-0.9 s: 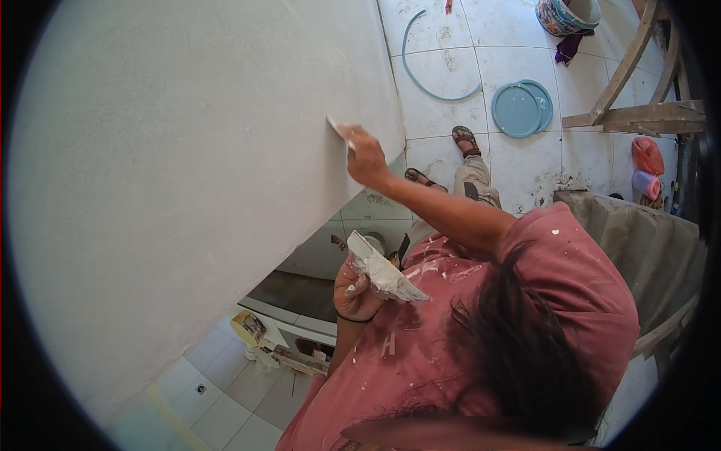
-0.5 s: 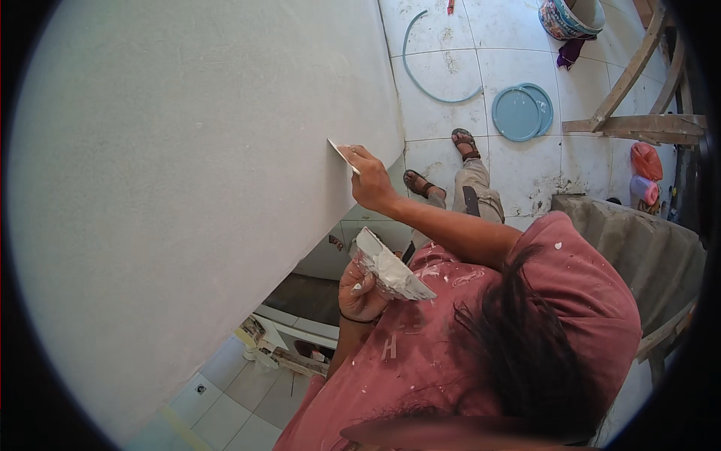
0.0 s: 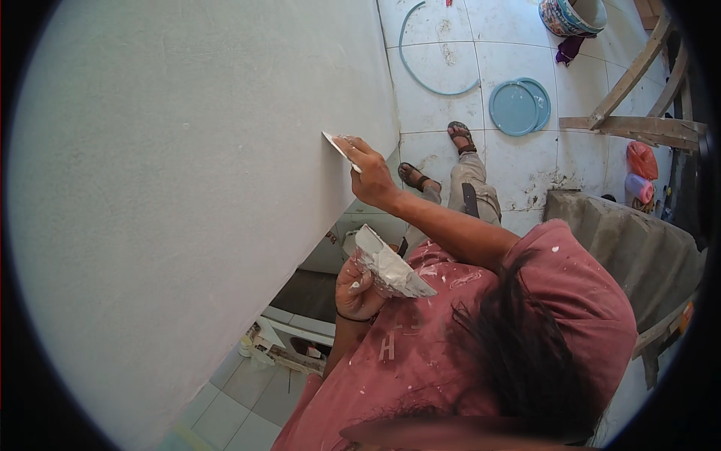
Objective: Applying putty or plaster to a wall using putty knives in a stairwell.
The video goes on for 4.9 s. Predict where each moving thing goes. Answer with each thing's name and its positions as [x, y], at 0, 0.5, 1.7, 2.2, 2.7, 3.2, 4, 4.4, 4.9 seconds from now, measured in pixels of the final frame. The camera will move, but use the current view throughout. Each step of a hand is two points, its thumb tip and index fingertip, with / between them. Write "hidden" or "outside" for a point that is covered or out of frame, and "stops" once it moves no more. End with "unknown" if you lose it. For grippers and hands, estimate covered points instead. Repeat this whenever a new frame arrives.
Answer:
small white putty scraper: [340, 151] [342, 141] [337, 169] [334, 153] [294, 200] [243, 76] [289, 156] [287, 150] [324, 214]
wide plaster-covered putty knife: [390, 264] [389, 264] [391, 269] [392, 267] [386, 263] [379, 268] [374, 273] [376, 269] [371, 277]
left hand: [363, 277]/[368, 241] [363, 279]/[369, 241] [367, 281]/[371, 247] [367, 280]/[369, 246] [366, 280]/[365, 242] [362, 286]/[354, 253] [361, 293]/[351, 258] [361, 289]/[353, 252] [356, 294]/[346, 260]
right hand: [360, 162]/[337, 137] [360, 157]/[336, 131] [351, 180]/[334, 155] [348, 172]/[328, 150] [318, 193]/[288, 172] [277, 101]/[231, 63] [317, 169]/[282, 126] [313, 162]/[279, 118] [339, 226]/[316, 196]

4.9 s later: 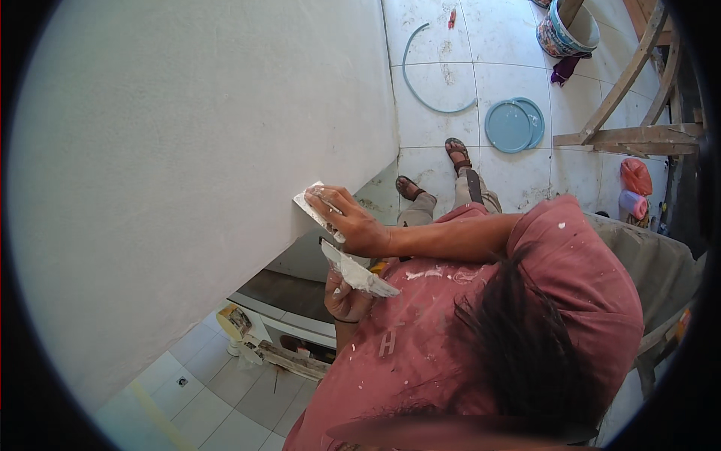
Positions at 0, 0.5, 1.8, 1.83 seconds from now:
small white putty scraper: [319, 211] [357, 157] [379, 119] [380, 120]
wide plaster-covered putty knife: [357, 272] [375, 247] [383, 191] [384, 191]
left hand: [343, 287]/[336, 255] [354, 255]/[357, 228] [366, 191]/[372, 181] [366, 191]/[373, 180]
right hand: [331, 223]/[312, 194] [367, 168]/[358, 150] [388, 126]/[380, 112] [387, 127]/[378, 113]

